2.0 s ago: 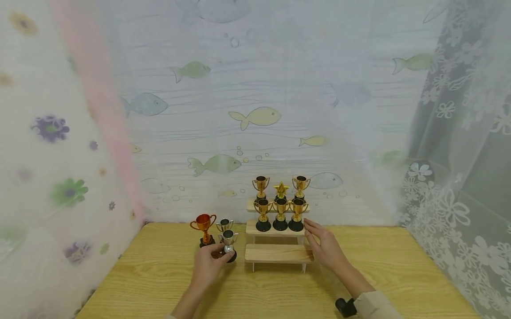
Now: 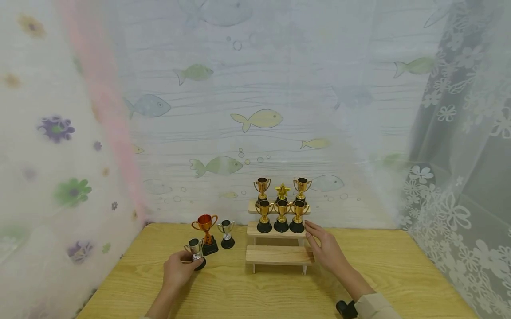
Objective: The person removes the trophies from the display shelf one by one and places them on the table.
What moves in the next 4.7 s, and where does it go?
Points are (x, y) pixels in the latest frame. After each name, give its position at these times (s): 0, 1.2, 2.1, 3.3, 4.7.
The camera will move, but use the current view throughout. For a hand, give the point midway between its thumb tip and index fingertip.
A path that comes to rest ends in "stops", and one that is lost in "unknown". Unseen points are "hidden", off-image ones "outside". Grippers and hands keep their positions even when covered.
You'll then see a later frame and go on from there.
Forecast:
left hand: (197, 258) (189, 244) (223, 237) (255, 225) (265, 222)

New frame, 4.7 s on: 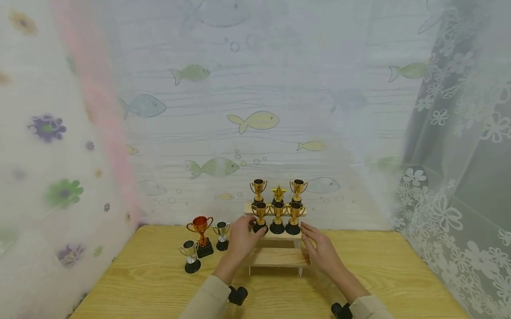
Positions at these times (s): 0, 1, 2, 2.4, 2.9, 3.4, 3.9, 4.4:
small gold trophy cup: (260, 218) (261, 218) (251, 219) (247, 221) (241, 223) (230, 227) (225, 237) (225, 243)
left hand: (261, 223) (261, 226) (252, 228) (248, 229) (242, 232) (231, 236) (229, 247) (226, 251)

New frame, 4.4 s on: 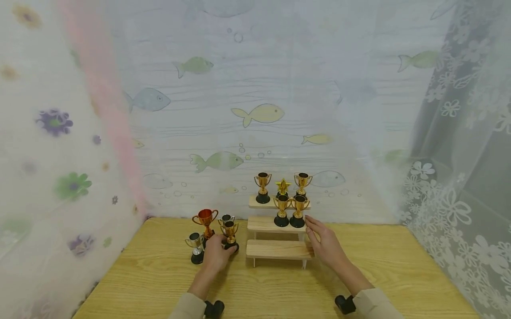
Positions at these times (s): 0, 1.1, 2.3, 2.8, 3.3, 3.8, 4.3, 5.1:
left hand: (231, 244) (230, 246) (227, 252) (237, 254) (255, 239) (270, 223) (279, 217) (281, 216)

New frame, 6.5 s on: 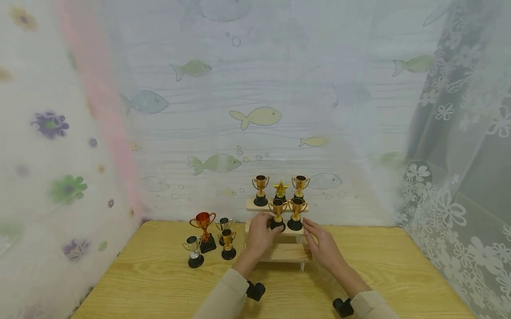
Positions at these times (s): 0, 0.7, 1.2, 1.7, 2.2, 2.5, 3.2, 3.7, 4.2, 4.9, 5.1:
small gold trophy cup: (278, 214) (278, 219) (278, 223) (278, 227) (280, 233) (283, 240) (296, 255) (304, 269) (307, 281) (309, 289) (308, 289)
left hand: (278, 223) (276, 228) (277, 232) (278, 236) (281, 241) (284, 248) (295, 264) (303, 280) (305, 293) (305, 299) (301, 297)

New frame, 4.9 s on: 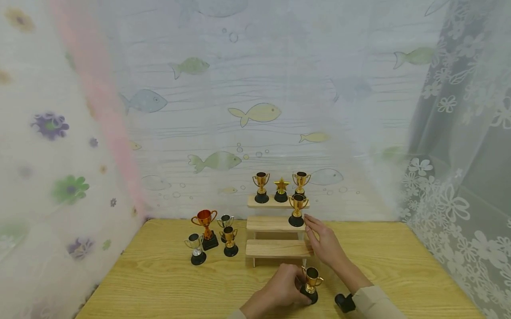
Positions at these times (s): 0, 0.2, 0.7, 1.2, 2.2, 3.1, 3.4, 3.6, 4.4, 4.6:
left hand: (307, 295) (303, 294) (293, 271) (289, 240) (292, 217) stops

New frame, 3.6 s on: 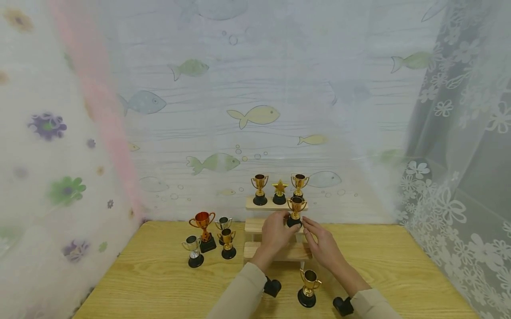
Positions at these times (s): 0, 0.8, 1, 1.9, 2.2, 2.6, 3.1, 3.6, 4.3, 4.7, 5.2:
small gold trophy cup: (295, 212) (295, 212) (295, 212) (296, 212) (295, 212) (294, 213) (293, 213) (292, 216) (290, 217) (289, 219) (288, 222)
left hand: (293, 219) (293, 218) (294, 219) (293, 219) (293, 220) (292, 220) (293, 223) (292, 224) (290, 227) (289, 230) (288, 234)

